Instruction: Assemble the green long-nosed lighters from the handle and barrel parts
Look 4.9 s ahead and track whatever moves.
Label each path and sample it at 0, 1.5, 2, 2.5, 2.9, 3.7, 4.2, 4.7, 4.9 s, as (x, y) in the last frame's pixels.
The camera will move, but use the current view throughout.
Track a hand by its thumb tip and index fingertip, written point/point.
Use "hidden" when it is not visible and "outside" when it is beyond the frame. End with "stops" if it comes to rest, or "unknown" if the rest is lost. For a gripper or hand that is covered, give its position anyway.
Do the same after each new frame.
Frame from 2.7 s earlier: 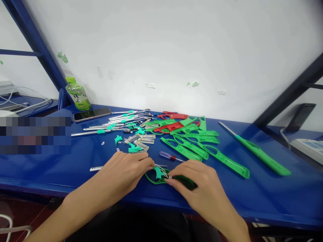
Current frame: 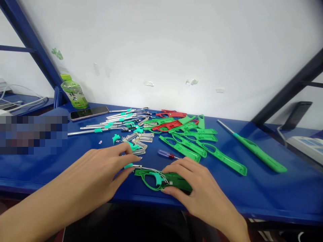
metal barrel with teal collar: hidden (135, 171) (136, 172) (129, 170) (119, 168) stops
clear gas canister: (138, 152) (138, 152) (138, 152) (138, 152) (138, 152) (146, 154) (176, 182) (181, 177) (180, 177)
right hand: (163, 187)/(162, 177) (164, 186)/(162, 176) (164, 184)/(162, 175) (164, 185)/(163, 175) (165, 180)/(163, 173) (169, 177)/(167, 157) (170, 181)/(168, 177) (174, 175)/(177, 180) (174, 175)/(177, 180)

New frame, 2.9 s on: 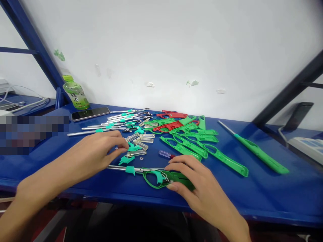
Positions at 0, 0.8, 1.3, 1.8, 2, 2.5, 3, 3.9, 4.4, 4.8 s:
clear gas canister: (137, 153) (148, 155) (178, 182) (183, 178) (183, 177) (183, 178) (185, 179) (181, 175) (178, 175) (177, 179)
small metal clip: (117, 149) (117, 149) (117, 149) (117, 149) (116, 150) (123, 147) (133, 143) (164, 170) (164, 172) (163, 177)
left hand: (125, 148)/(127, 153) (141, 156)/(139, 154) (167, 184)/(169, 173) (118, 148)/(116, 149) (117, 151)/(117, 152) (117, 150)/(117, 154) (134, 142)/(137, 147) (161, 168)/(168, 174) (160, 169)/(168, 174) (153, 169)/(148, 181)
right hand: (166, 181)/(164, 174) (171, 178)/(169, 158) (172, 182)/(170, 178) (176, 176)/(178, 180) (176, 176)/(178, 180) (175, 175)/(177, 182) (180, 179)/(180, 186) (180, 176)/(169, 173) (177, 177)/(167, 173) (177, 179)/(165, 173)

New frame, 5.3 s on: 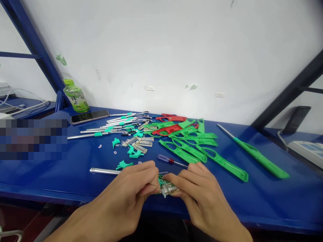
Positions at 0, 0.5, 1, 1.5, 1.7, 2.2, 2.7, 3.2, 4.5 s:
metal barrel with teal collar: (113, 172) (113, 172) (113, 172) (113, 172) (113, 172) (106, 172) (104, 174) (109, 178) (113, 178)
clear gas canister: (172, 189) (170, 189) (190, 164) (187, 172) (186, 172) (183, 173) stops
left hand: (147, 180)/(140, 196) (148, 182)/(138, 195) (150, 163)/(158, 165) (159, 171)/(161, 178) (159, 170)/(161, 177) (153, 172)/(162, 172) (151, 175)/(161, 180) (139, 183)/(158, 191) (160, 171)/(167, 173)
right hand: (179, 184)/(164, 180) (178, 183)/(165, 181) (190, 168)/(184, 169) (177, 171)/(180, 179) (176, 172)/(177, 177) (174, 172)/(174, 177) stops

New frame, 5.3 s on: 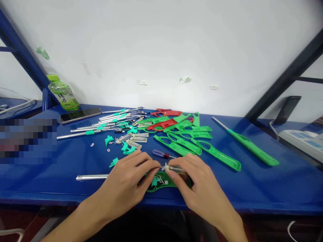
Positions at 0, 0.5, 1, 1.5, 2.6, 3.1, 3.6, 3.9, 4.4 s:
right hand: (168, 170)/(167, 172) (167, 172)/(164, 172) (167, 173)/(164, 174) (166, 174)/(163, 174) (170, 170)/(164, 167) (172, 167)/(166, 167) (172, 168)/(165, 166) (171, 169)/(164, 167) (171, 168)/(165, 163)

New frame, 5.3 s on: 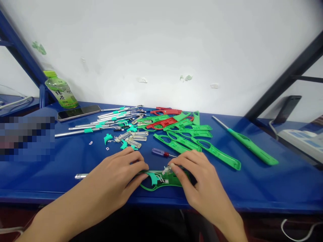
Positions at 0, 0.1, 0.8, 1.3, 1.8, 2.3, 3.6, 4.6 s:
clear gas canister: (173, 169) (173, 169) (174, 175) (175, 176) stops
left hand: (145, 172)/(149, 175) (146, 172)/(151, 174) (156, 181)/(157, 182) (152, 181)/(152, 188) (154, 177)/(154, 183) (154, 176)/(154, 183) (141, 178)/(157, 183) (136, 183)/(160, 179)
right hand: (174, 165)/(169, 170) (173, 165)/(169, 170) (174, 172)/(166, 174) (174, 174)/(163, 169) (173, 173)/(170, 176) (174, 173)/(171, 178) (174, 173)/(172, 178) (218, 156)/(226, 141)

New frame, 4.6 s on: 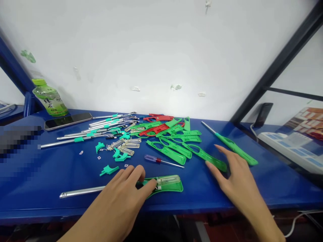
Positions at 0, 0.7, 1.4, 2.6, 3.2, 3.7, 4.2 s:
green handle half with teal trigger: (156, 185) (156, 185) (156, 185) (156, 185) (156, 185) (157, 192) (156, 192)
green handle cover half: (207, 157) (209, 153) (165, 177) (167, 171) (159, 175) (158, 185) (157, 186)
left hand: (129, 192)/(153, 185) (142, 181)/(156, 169) (135, 164)/(127, 191) (136, 166)/(133, 186) (129, 173)/(136, 171) (125, 186)/(135, 188) (124, 186)/(136, 187)
right hand: (207, 159)/(213, 145) (222, 154)/(215, 166) (176, 170)/(178, 190) (193, 162)/(180, 164) (178, 176)/(174, 160) (174, 189)/(171, 174) (173, 189)/(168, 177)

